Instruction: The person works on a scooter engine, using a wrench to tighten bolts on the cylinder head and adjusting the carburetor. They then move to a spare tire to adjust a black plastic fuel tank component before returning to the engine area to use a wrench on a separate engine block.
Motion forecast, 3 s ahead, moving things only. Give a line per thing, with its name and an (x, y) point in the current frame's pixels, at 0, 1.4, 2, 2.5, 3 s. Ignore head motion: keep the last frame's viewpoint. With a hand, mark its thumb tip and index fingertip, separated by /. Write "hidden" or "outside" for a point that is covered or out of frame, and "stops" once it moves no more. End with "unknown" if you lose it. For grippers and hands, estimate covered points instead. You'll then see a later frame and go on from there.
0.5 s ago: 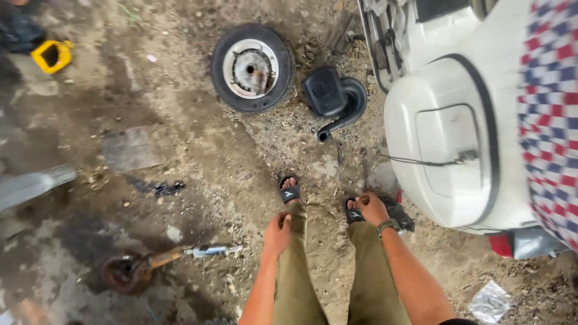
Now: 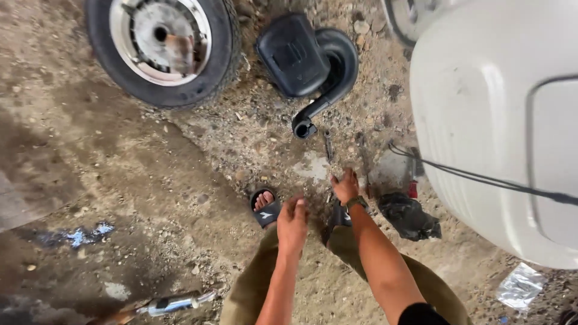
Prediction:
silver open-end wrench: (364, 164) (339, 193) (393, 317) outside outside
small slim metal tool: (328, 145) (287, 250) hidden hidden outside
left hand: (296, 201)/(298, 195) (295, 252)/(298, 247) outside outside outside
right hand: (334, 174)/(345, 168) (339, 201)/(339, 209) outside outside outside

